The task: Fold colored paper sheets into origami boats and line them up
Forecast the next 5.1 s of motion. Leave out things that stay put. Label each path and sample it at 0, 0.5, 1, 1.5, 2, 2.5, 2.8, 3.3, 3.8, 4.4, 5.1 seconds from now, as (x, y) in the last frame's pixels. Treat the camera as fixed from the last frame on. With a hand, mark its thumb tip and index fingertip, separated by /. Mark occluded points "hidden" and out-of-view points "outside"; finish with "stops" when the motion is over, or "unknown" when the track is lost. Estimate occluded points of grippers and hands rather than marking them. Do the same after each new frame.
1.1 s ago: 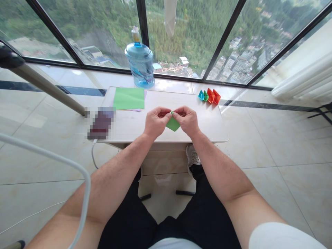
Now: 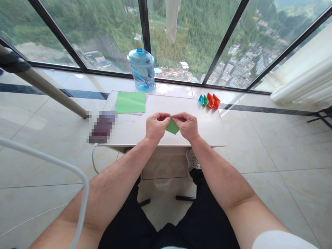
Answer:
folded green origami paper: (173, 127) (172, 125) (172, 127) (173, 128) (173, 119) (174, 120) (174, 120) (173, 114) (169, 110) (171, 110) (174, 112)
left hand: (172, 117)/(170, 116) (171, 117)/(170, 115) (172, 118)/(171, 116) (171, 120)/(171, 122) (169, 113)/(165, 115) (167, 113)/(166, 116) (168, 114)/(166, 116) (168, 118)/(164, 120) (167, 117)/(165, 119) (170, 116)/(165, 120) (172, 119)/(166, 122)
right hand: (172, 118)/(172, 118) (172, 117)/(173, 117) (172, 117)/(172, 118) (173, 121)/(173, 119) (175, 114)/(179, 115) (182, 108)/(181, 114) (173, 116)/(175, 117) (177, 112)/(177, 112) (173, 118)/(174, 107) (173, 115)/(176, 115) (175, 113)/(177, 118)

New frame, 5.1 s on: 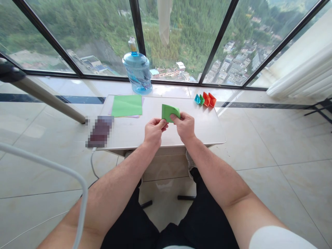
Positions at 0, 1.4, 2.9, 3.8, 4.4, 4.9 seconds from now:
folded green origami paper: (170, 113) (164, 121) (164, 124) (164, 122) (166, 123) (167, 125)
left hand: (168, 120)/(163, 123) (170, 120)/(168, 118) (174, 122)/(169, 123) (172, 121)/(166, 120) (174, 122)/(167, 119) (176, 124)/(170, 119)

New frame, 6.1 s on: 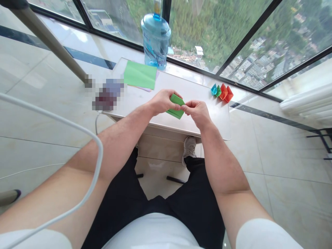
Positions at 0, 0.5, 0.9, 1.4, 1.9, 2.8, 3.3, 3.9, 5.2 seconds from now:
folded green origami paper: (176, 107) (175, 105) (178, 112) (182, 103) (180, 103) (183, 97) (184, 94) stops
left hand: (183, 110)/(182, 100) (181, 110)/(180, 101) (182, 116)/(183, 107) (181, 100)/(177, 95) (181, 95)/(175, 96) (180, 98)/(178, 90) (178, 93)/(176, 89) (178, 95)/(177, 90) (177, 94)/(175, 93)
right hand: (180, 106)/(183, 109) (179, 111)/(182, 112) (181, 107)/(182, 111) (187, 101)/(188, 102) (185, 101)/(187, 105) (189, 99)/(190, 95) (190, 99)/(188, 99) (193, 102)/(189, 98) (193, 102)/(189, 98)

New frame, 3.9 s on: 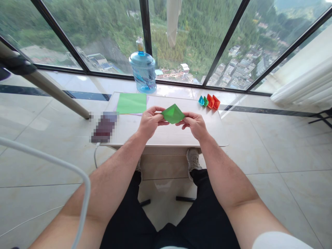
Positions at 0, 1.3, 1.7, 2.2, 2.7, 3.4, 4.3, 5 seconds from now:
left hand: (167, 116)/(165, 111) (165, 115)/(164, 114) (163, 117)/(162, 115) (172, 117)/(165, 113) (172, 117)/(165, 113) (173, 117)/(165, 113) (175, 121)/(170, 117) (169, 114)/(164, 116)
right hand: (182, 118)/(177, 116) (182, 119)/(177, 116) (183, 120)/(179, 118) (176, 119)/(177, 111) (176, 117)/(179, 118) (178, 114)/(179, 118) (173, 119)/(176, 122) (175, 119)/(178, 121)

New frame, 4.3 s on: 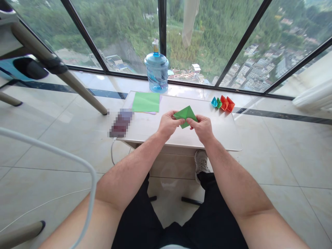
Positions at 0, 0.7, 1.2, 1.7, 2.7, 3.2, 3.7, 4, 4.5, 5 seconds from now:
left hand: (188, 121)/(183, 116) (182, 113)/(177, 116) (181, 112)/(176, 114) (189, 120)/(185, 118) (185, 125)/(189, 116) (181, 116)/(179, 117) (182, 116)/(178, 117) (185, 120)/(180, 118) (183, 119)/(180, 116) (181, 118)/(180, 116)
right hand: (186, 119)/(188, 122) (188, 118)/(191, 122) (188, 119)/(191, 122) (185, 120)/(190, 125) (186, 113)/(183, 116) (187, 117)/(188, 122) (191, 118)/(190, 121) (189, 120)/(190, 123) (192, 120)/(190, 121) (194, 117)/(190, 120)

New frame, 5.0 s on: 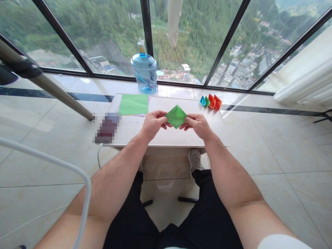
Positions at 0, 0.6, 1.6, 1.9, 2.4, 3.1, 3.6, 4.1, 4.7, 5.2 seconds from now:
folded green origami paper: (176, 117) (176, 121) (177, 122) (178, 122) (178, 123) (176, 123) stops
right hand: (182, 118)/(180, 120) (184, 121)/(181, 119) (177, 121)/(178, 118) (178, 119)/(179, 119) (178, 120)/(178, 121) stops

